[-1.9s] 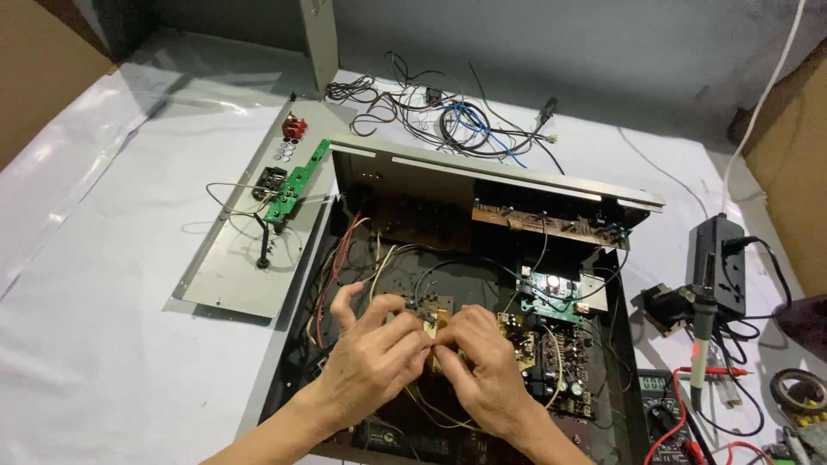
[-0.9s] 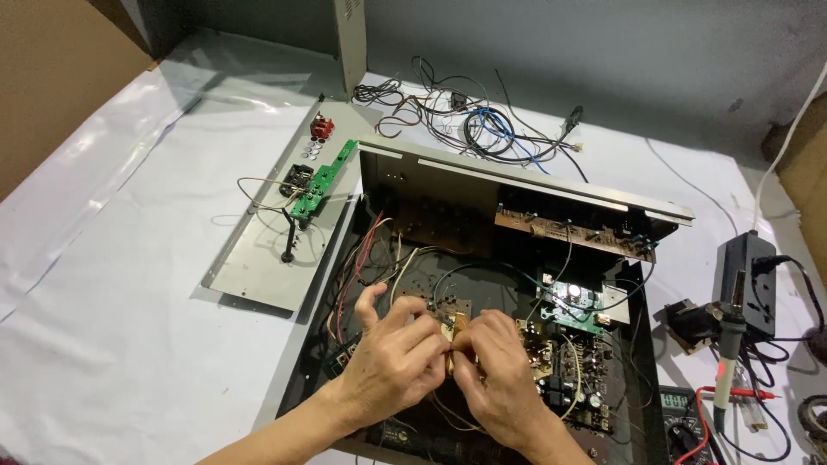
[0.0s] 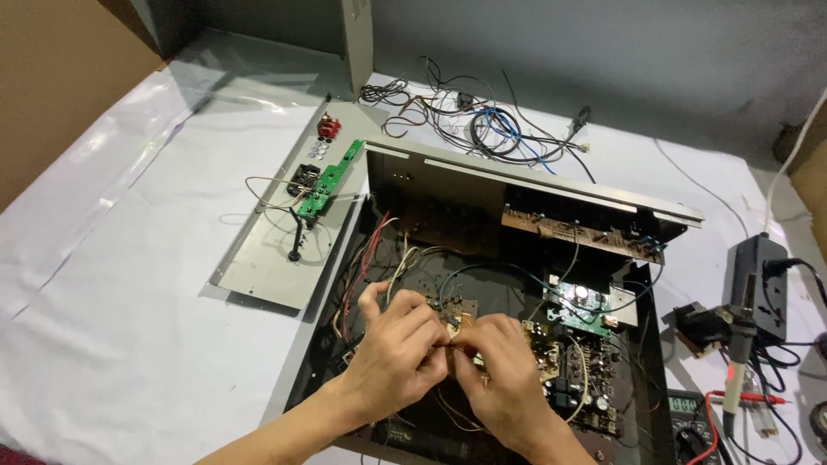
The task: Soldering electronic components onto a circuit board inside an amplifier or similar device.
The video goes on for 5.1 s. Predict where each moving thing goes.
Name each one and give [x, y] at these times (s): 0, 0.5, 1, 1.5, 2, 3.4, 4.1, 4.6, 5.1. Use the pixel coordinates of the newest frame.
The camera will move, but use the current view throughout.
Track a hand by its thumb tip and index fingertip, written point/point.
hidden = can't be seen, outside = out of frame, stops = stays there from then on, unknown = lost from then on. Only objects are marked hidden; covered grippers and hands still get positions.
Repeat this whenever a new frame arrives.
cream wire: [399, 270] [408, 271] [402, 269] [405, 268] [405, 268] [398, 268] [412, 265] [418, 266] [412, 264]
right hand: [452, 348]/[454, 346] [461, 351]/[459, 359] [470, 341]/[462, 337] [466, 346]/[466, 354] [463, 348]/[462, 351] [449, 352]/[455, 344] [459, 347]/[462, 355] [469, 350]/[467, 358] [468, 341]/[469, 351]

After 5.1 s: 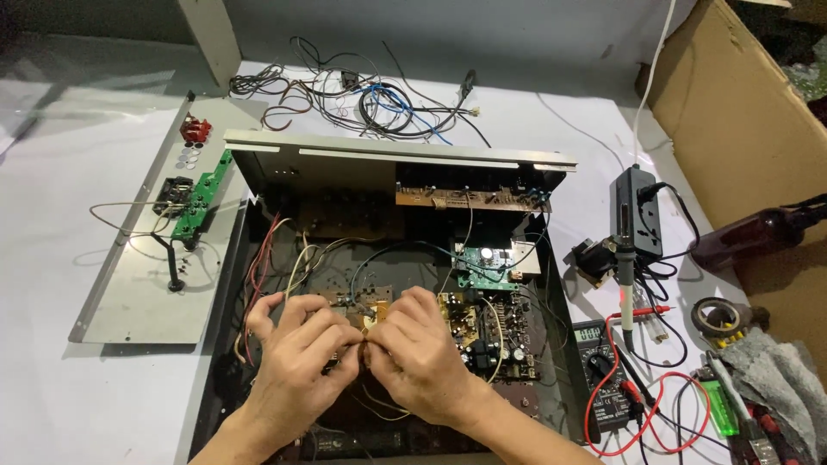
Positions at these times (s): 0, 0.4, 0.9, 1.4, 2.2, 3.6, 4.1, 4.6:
cream wire: [296, 269] [299, 269] [286, 263] [268, 249] [295, 277] [291, 274] [287, 274] [300, 274]
thin grey wire: [454, 261] [455, 262] [447, 257] [425, 253] [431, 266] [444, 268] stops
left hand: [358, 339]/[355, 348] [353, 339]/[354, 352] [343, 333]/[342, 344] [329, 326]/[329, 325] [358, 347]/[355, 354] [345, 350]/[344, 356] [343, 350]/[344, 358] [354, 354]/[352, 358]
right hand: [370, 335]/[373, 345] [369, 338]/[373, 351] [370, 330]/[374, 340] [396, 318]/[398, 313] [373, 346]/[379, 357] [359, 350]/[362, 351] [359, 352]/[360, 346] [375, 352]/[374, 364]

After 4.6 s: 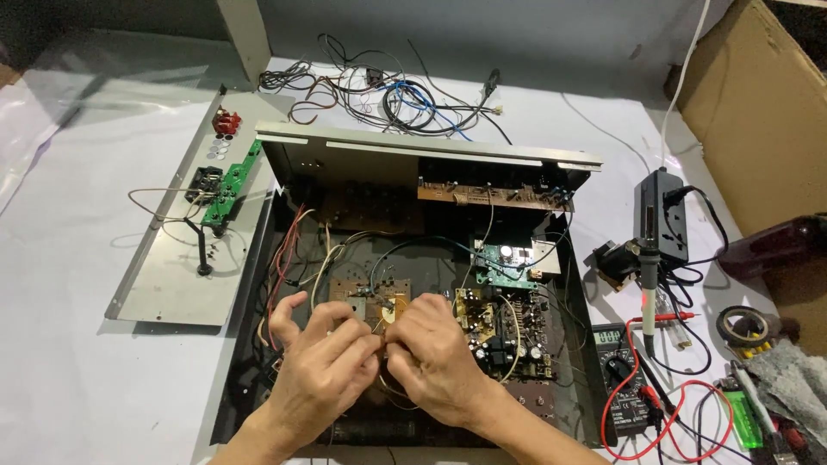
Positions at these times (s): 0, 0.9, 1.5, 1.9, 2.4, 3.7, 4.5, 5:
cream wire: [324, 264] [276, 225] [271, 232] [280, 230] [281, 233] [286, 224] [272, 230] [272, 230]
thin grey wire: [473, 256] [442, 249] stops
left hand: [374, 343]/[371, 348] [331, 284]/[330, 290] [315, 295]/[311, 293] [308, 313]/[317, 291] [334, 314]/[338, 296] [307, 307]/[303, 304] [354, 327]/[353, 307] [361, 335]/[373, 311]
right hand: [394, 343]/[393, 354] [438, 304]/[436, 295] [424, 316]/[427, 313] [445, 307]/[446, 300] [456, 302]/[456, 300] [468, 296]/[470, 289] [766, 333]/[750, 323] [757, 321]/[769, 329]

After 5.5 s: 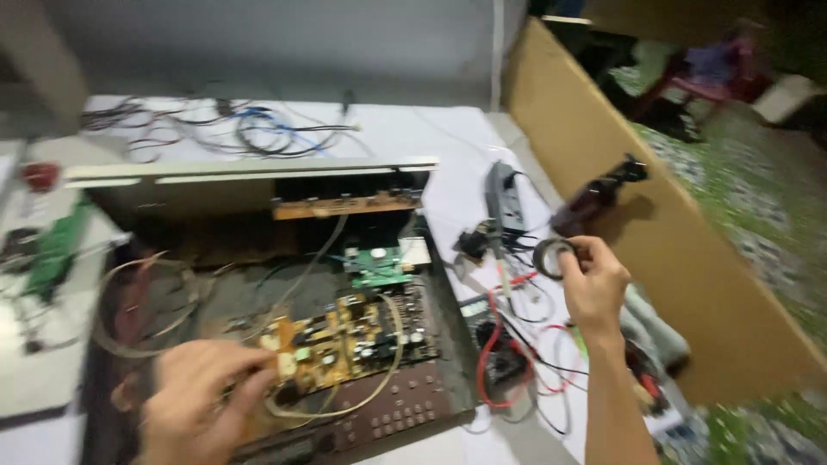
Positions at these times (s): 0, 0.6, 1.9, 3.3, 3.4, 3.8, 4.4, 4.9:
black electrical tape roll: [554, 258] [313, 354] [308, 361] [305, 370] [303, 371] [295, 368] [294, 373] [304, 371]
left hand: [274, 373]/[268, 362] [283, 383]/[273, 366] [260, 363]/[270, 353] [266, 371]/[268, 369] [264, 368]/[264, 371] [258, 369]/[262, 377] [245, 357]/[250, 366] [262, 365]/[263, 378]
right hand: [567, 254]/[566, 245] [319, 338]/[320, 348] [313, 352]/[318, 363] [308, 361]/[316, 371] [305, 361]/[310, 373] [274, 397]/[274, 353] [266, 408]/[264, 351] [284, 382]/[287, 366]

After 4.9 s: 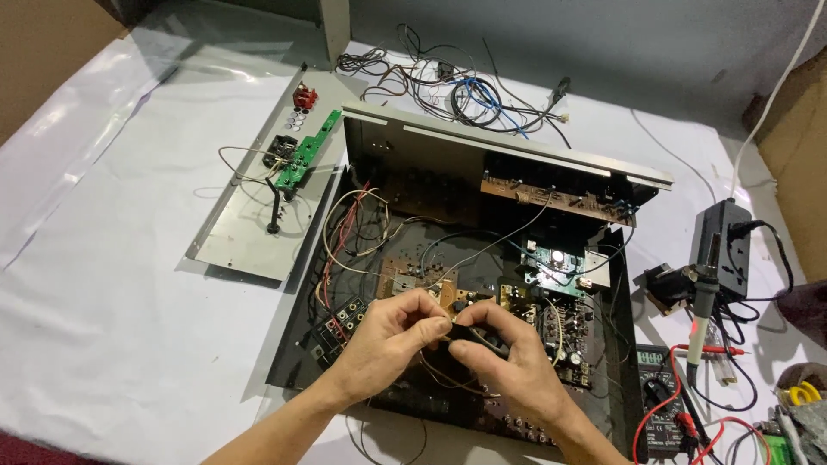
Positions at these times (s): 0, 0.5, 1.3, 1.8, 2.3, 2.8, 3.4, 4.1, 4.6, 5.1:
black electrical tape roll: [481, 342] [486, 342] [483, 353] [482, 353] [493, 350] [499, 344] [498, 347] [699, 353] [775, 369] [760, 352]
small piece of black tape: hidden hidden hidden hidden hidden [467, 338] [468, 335] [396, 265] [409, 283] [413, 295]
left hand: [449, 321]/[446, 332] [447, 327]/[446, 312] [457, 346]/[458, 335] [445, 338]/[457, 340] [449, 338]/[453, 348] [464, 335]/[466, 343] [460, 324]/[463, 332] [386, 269]/[391, 271] [401, 277]/[402, 280] [403, 291]/[407, 296]
right hand: [457, 343]/[459, 330] [465, 345]/[462, 331] [459, 354]/[457, 337] [468, 344]/[460, 332] [484, 336]/[471, 335] [483, 337]/[476, 342] [484, 332]/[480, 339] [737, 330]/[705, 329] [806, 352]/[795, 346] [808, 359]/[775, 342]

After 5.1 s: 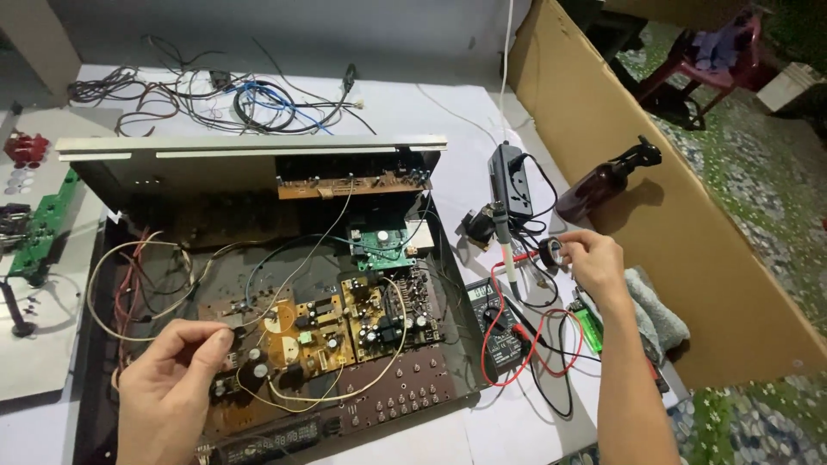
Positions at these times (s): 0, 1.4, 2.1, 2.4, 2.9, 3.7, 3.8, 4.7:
black electrical tape roll: [552, 253] [530, 264] stops
small piece of black tape: [236, 335] [285, 323] [246, 328] [237, 357] [216, 347] stops
cream wire: [105, 260] [105, 260] [117, 269] [113, 275] [115, 282] [122, 298] [122, 299] [117, 292]
left hand: [223, 335]/[231, 338] [169, 337]/[180, 307] [192, 339]/[179, 329] [201, 336]/[194, 341] [197, 336]/[199, 339] [211, 348]/[214, 336] [211, 348]/[214, 340] [204, 344]/[210, 338]
right hand: [575, 247]/[556, 242] [292, 325]/[298, 336] [258, 334]/[262, 341] [243, 356]/[246, 365] [237, 349]/[243, 365] [230, 345]/[228, 347] [231, 345]/[226, 346] [226, 347]/[236, 356]

